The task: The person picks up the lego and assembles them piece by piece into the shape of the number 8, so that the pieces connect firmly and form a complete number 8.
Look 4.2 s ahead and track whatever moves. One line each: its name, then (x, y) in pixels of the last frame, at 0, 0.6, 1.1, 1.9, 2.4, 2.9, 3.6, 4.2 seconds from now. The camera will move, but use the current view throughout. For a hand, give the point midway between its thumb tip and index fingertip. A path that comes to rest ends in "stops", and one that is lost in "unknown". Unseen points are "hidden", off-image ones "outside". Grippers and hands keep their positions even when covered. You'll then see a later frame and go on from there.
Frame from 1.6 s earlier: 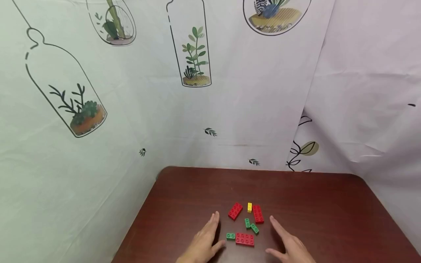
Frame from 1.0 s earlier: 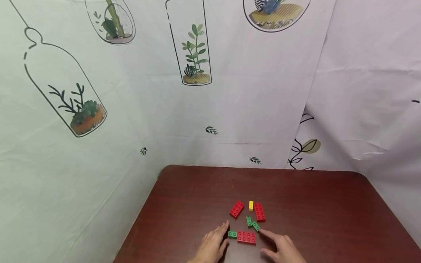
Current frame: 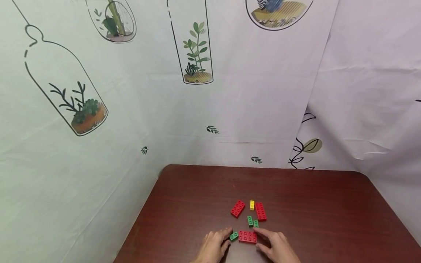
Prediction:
left hand: (230, 242) (231, 242) (233, 239) (235, 236) (236, 236) (236, 237) (235, 237) (236, 233)

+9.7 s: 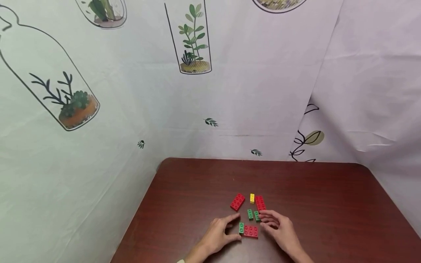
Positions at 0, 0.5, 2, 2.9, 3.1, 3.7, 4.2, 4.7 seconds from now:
small green lego brick: (257, 216) (257, 216) (257, 216) (257, 219) (257, 220) (258, 222) (256, 225) (256, 227)
right hand: (258, 221) (257, 218) (255, 219) (256, 222) (256, 223) (255, 226) (254, 230) (253, 231)

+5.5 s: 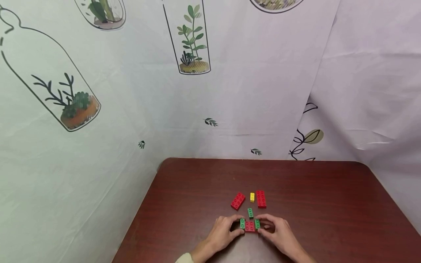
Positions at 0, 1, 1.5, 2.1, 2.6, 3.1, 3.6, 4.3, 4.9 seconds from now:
left hand: (243, 229) (244, 222) (245, 222) (245, 221) (239, 201) (235, 202) (236, 204) (234, 203) (237, 204)

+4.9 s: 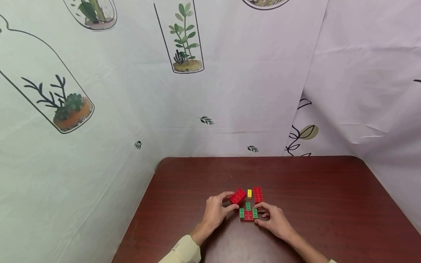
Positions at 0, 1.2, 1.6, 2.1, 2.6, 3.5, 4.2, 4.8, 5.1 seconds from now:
red lego brick: (238, 197) (248, 211) stops
left hand: (234, 202) (243, 214) (244, 215) (244, 214) (243, 214) stops

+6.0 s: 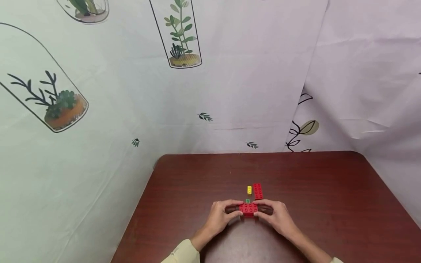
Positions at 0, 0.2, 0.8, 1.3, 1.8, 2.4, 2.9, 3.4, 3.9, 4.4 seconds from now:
small yellow lego brick: (249, 190) (249, 190) (249, 190) (249, 190) (250, 190) (249, 190) (249, 191) (246, 191) (242, 194) (242, 199)
left hand: (242, 210) (243, 209) (244, 185) (247, 188) (248, 191) (248, 191) (248, 192) (245, 192) (240, 196) (240, 202)

